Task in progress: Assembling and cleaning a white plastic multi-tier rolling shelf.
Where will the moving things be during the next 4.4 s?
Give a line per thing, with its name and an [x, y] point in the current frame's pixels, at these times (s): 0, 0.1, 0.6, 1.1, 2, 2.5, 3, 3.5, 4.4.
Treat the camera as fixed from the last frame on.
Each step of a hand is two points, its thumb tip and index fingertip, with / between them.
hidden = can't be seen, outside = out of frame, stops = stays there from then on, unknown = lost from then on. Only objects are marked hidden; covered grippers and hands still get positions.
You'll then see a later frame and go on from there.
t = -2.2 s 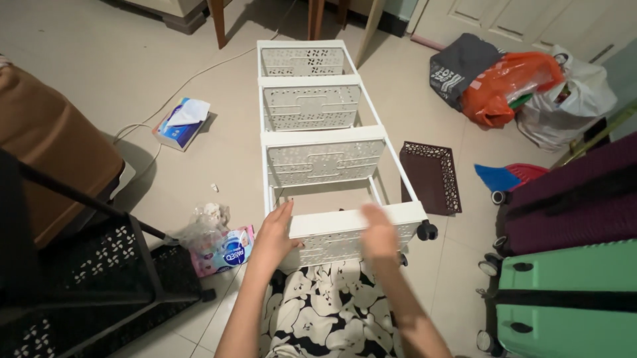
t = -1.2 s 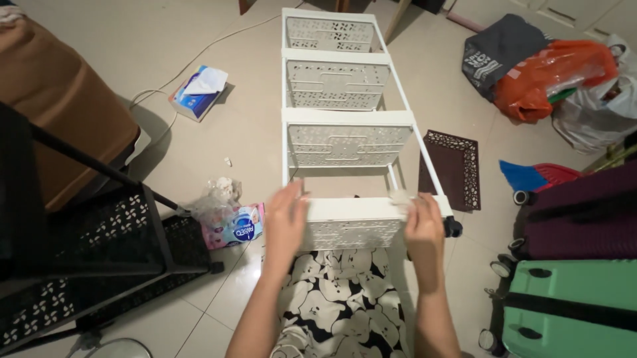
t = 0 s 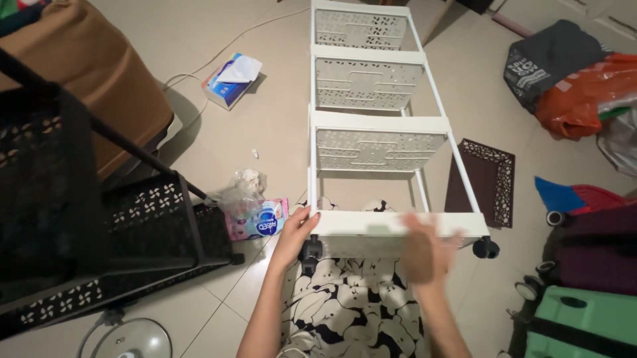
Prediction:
white plastic rolling shelf: [376, 144] [378, 143] [382, 142] [385, 143] [388, 145] [382, 150] [423, 141] [430, 144] [409, 157]
crumpled white wet wipe: [410, 219] [442, 219] [432, 210] [384, 217] [449, 214] [471, 196] [499, 174] [400, 168] [461, 233]
left hand: [309, 212]/[320, 208] [321, 216]/[324, 209] [328, 210]/[328, 186] [323, 211]/[327, 198] [329, 209]/[333, 200] [395, 213]/[376, 214] [350, 203]/[349, 210] [336, 217]/[350, 222] [359, 208]/[375, 224]
right hand: [407, 229]/[401, 214] [437, 231]/[439, 216] [417, 221]/[431, 209] [378, 233]/[393, 214] [431, 226]/[450, 209] [495, 209]/[478, 208] [515, 179]/[494, 184] [407, 180]/[403, 179] [442, 259]/[459, 238]

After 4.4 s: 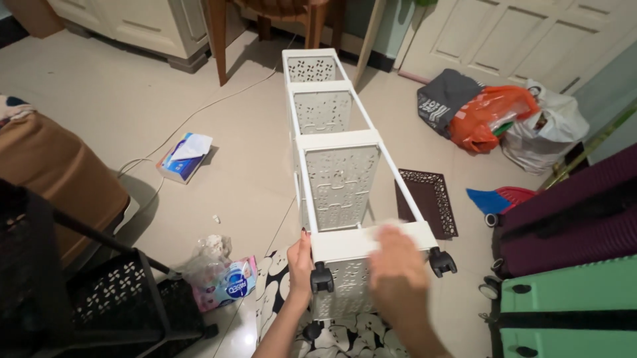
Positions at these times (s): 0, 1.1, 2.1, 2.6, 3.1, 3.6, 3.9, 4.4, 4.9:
white plastic rolling shelf: [336, 184] [340, 181] [345, 181] [338, 163] [342, 160] [325, 157] [337, 157] [339, 166] [335, 164]
crumpled white wet wipe: [378, 231] [339, 233] [393, 183] [374, 152] [396, 189] [403, 239] [390, 216] [375, 216] [374, 220]
left hand: [303, 234]/[321, 247] [327, 270]/[319, 229] [323, 279]/[316, 231] [313, 275]/[296, 232] [354, 238]/[336, 221] [258, 240]/[277, 238] [258, 255]/[273, 245] [278, 237]/[276, 225] [339, 246]/[334, 218]
right hand: [370, 256]/[378, 235] [325, 271]/[339, 235] [405, 193]/[393, 188] [384, 152]/[374, 154] [404, 178]/[394, 182] [414, 236]/[406, 239] [404, 208]/[401, 207] [384, 210]/[383, 211] [381, 234]/[376, 218]

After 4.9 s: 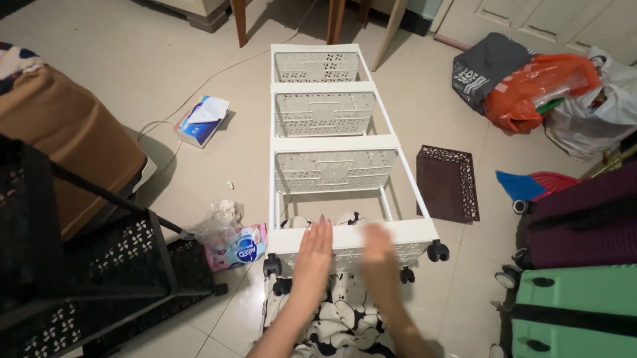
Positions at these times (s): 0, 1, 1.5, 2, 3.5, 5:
white plastic rolling shelf: [331, 164] [330, 166] [333, 166] [329, 168] [339, 168] [370, 158]
crumpled white wet wipe: [368, 228] [293, 229] hidden hidden [393, 220] [455, 223]
left hand: [328, 251]/[325, 222] [327, 254]/[314, 241] [375, 255]/[366, 230] [347, 253]/[351, 230] [384, 251]/[396, 217] [350, 256]/[335, 235]
right hand: [373, 244]/[370, 226] [397, 235]/[396, 226] [399, 238]/[394, 233] [395, 238]/[390, 236] [396, 249]/[393, 229] [465, 221]/[466, 207]

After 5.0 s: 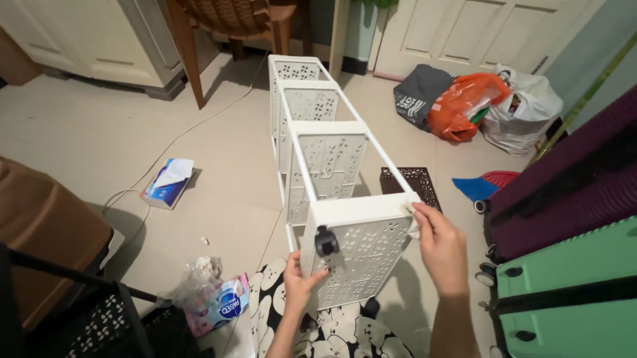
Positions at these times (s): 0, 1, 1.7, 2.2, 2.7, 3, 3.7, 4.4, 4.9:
white plastic rolling shelf: [328, 174] [319, 168] [344, 164] [331, 135] [324, 128] [324, 131] [327, 129] [332, 141] [325, 133]
crumpled white wet wipe: [412, 219] [352, 236] [345, 149] [310, 171] [269, 177] [237, 54] [252, 226] [277, 265] [299, 228]
left hand: [329, 271]/[312, 253] [298, 265]/[303, 251] [285, 175]/[304, 168] [249, 138]/[250, 111] [242, 127]/[253, 106] [240, 131]/[252, 109] [263, 142]/[259, 114] [257, 136]/[260, 111] [241, 131]/[258, 111]
right hand: [419, 215]/[418, 203] [348, 251]/[338, 240] [374, 171]/[355, 151] [329, 178]/[316, 166] [294, 173]/[277, 168] [262, 70]/[242, 55] [283, 238]/[263, 230] [300, 262]/[283, 252] [318, 216]/[298, 208]

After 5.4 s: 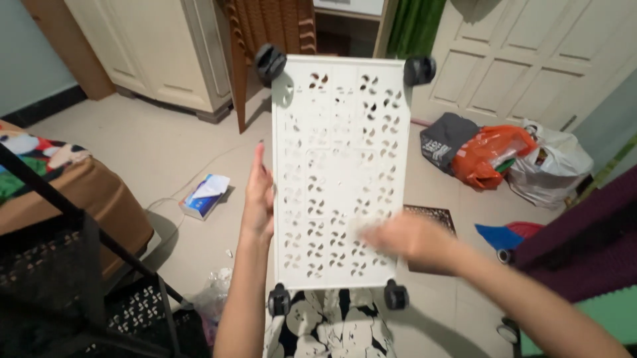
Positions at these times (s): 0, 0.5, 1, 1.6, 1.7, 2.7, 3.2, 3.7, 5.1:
white plastic rolling shelf: [338, 174] [344, 173] [335, 173] [331, 177] [331, 178] [333, 184] [332, 185] [331, 185] [342, 206]
crumpled white wet wipe: [360, 234] [390, 92] [373, 182] [406, 164] [411, 129] [402, 193] [381, 223] [372, 285] [346, 111]
left hand: [273, 169]/[270, 146] [304, 173]/[294, 142] [323, 187]/[288, 141] [316, 186]/[282, 143] [316, 190]/[283, 146] [315, 195]/[282, 151] [315, 197]/[283, 155] [312, 196]/[282, 155] [298, 210]/[296, 180]
right hand: [376, 238]/[373, 234] [395, 117]/[392, 107] [395, 186]/[387, 176] [401, 174]/[404, 178] [406, 141]/[408, 146] [393, 205]/[398, 213] [394, 225]/[397, 219] [389, 279]/[378, 272] [348, 144]/[354, 148]

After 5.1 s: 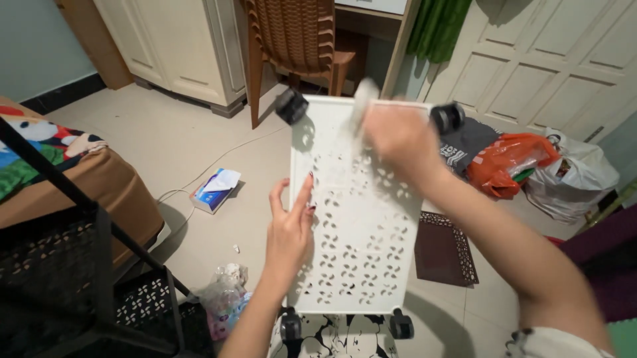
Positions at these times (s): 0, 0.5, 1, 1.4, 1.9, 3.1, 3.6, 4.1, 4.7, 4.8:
white plastic rolling shelf: [353, 204] [354, 208] [363, 210] [369, 209] [363, 209] [332, 213] stops
crumpled white wet wipe: [362, 106] [327, 209] [405, 159] [362, 228] [353, 223] [356, 259] [294, 256] [294, 259] [388, 173] [367, 165]
left hand: [308, 205]/[307, 175] [312, 230]/[290, 201] [339, 243]/[322, 213] [328, 236]/[311, 208] [319, 243]/[303, 216] [279, 272]/[289, 255] [283, 277]/[292, 277] [283, 270]/[291, 265] [304, 175]/[299, 176] [308, 173]/[302, 177]
right hand: [362, 140]/[368, 145] [347, 208]/[342, 198] [411, 174]/[410, 170] [377, 239]/[376, 238] [363, 234]/[364, 224] [367, 263]/[361, 258] [316, 262]/[315, 262] [322, 263]/[320, 262] [387, 175]/[382, 174] [368, 161]/[363, 158]

